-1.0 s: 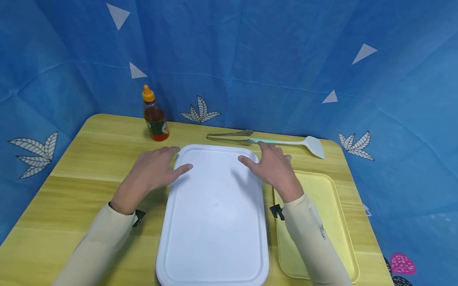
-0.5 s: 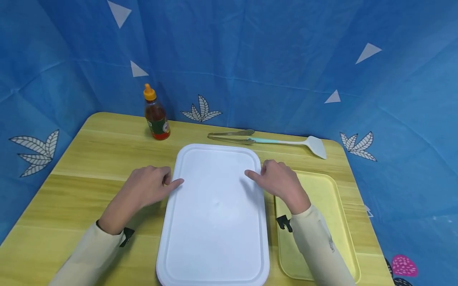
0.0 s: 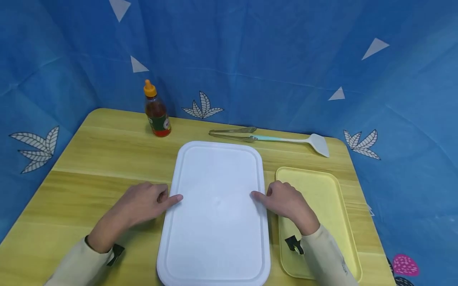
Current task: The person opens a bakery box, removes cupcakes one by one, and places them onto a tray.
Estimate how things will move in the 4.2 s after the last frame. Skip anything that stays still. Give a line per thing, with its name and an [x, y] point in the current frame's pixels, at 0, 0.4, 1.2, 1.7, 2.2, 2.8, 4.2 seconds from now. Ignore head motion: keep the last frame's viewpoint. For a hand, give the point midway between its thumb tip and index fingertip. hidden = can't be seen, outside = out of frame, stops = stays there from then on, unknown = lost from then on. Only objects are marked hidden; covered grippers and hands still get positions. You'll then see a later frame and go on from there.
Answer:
white rectangular box lid: [218, 202] [218, 202] [218, 202] [212, 201] [199, 200] [178, 194] [120, 197]
left hand: [174, 200] [176, 203] [174, 200] [168, 200] [153, 196] [128, 192] [72, 197]
right hand: [264, 198] [265, 203] [266, 201] [264, 200] [254, 195] [237, 178] [180, 176]

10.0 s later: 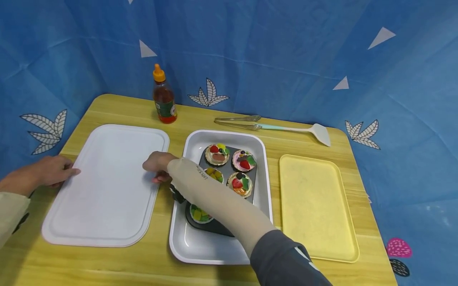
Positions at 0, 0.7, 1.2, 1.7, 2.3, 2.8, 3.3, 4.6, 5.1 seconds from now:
cupcake with bright yellow and green toppings: [201, 214] [201, 214] [201, 214] [201, 214] [201, 214] [201, 214] [201, 214] [204, 205] [205, 201]
right hand: [153, 168] [143, 164] [169, 170] [194, 190] [196, 194] [201, 205] [201, 209] [204, 207] [205, 202]

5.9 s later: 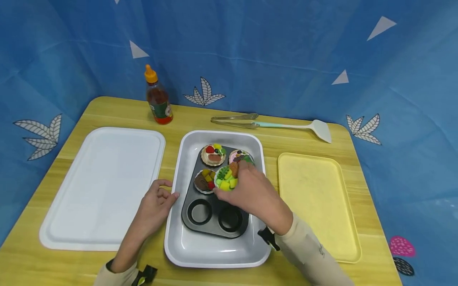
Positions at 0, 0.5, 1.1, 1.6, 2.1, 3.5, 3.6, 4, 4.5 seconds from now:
cupcake with bright yellow and green toppings: [228, 178] [262, 156] [289, 144] [295, 149] [296, 153] stops
right hand: [228, 179] [259, 160] [285, 150] [292, 155] [293, 158] [294, 157] [296, 155] [293, 142] [272, 142]

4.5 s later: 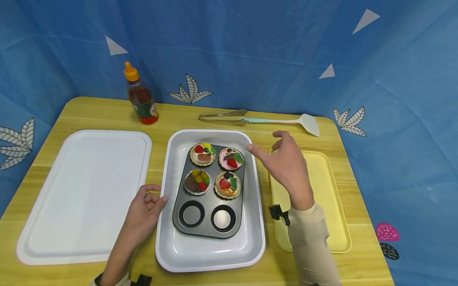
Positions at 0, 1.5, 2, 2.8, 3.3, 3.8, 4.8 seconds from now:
cream cupcake with strawberry, blackberry and orange toppings: [228, 185] [228, 185] [228, 185] [226, 184] [227, 184] [228, 181] [250, 169]
right hand: [262, 140] [228, 178] [226, 178] [231, 177] [230, 177] [231, 178] [250, 171]

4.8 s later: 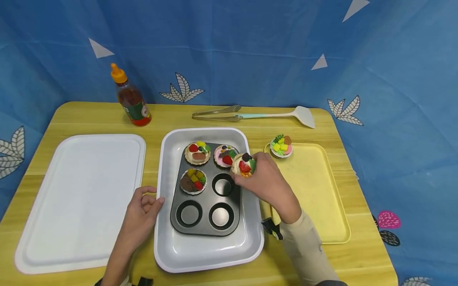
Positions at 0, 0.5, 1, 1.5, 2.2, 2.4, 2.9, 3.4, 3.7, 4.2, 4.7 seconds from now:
cream cupcake with strawberry, blackberry and orange toppings: [245, 166] [277, 152] [308, 143] [315, 146] stops
right hand: [245, 168] [278, 154] [306, 147] [314, 148] [314, 149] [314, 148] [314, 148] [314, 146] [316, 145] [314, 138] [279, 143]

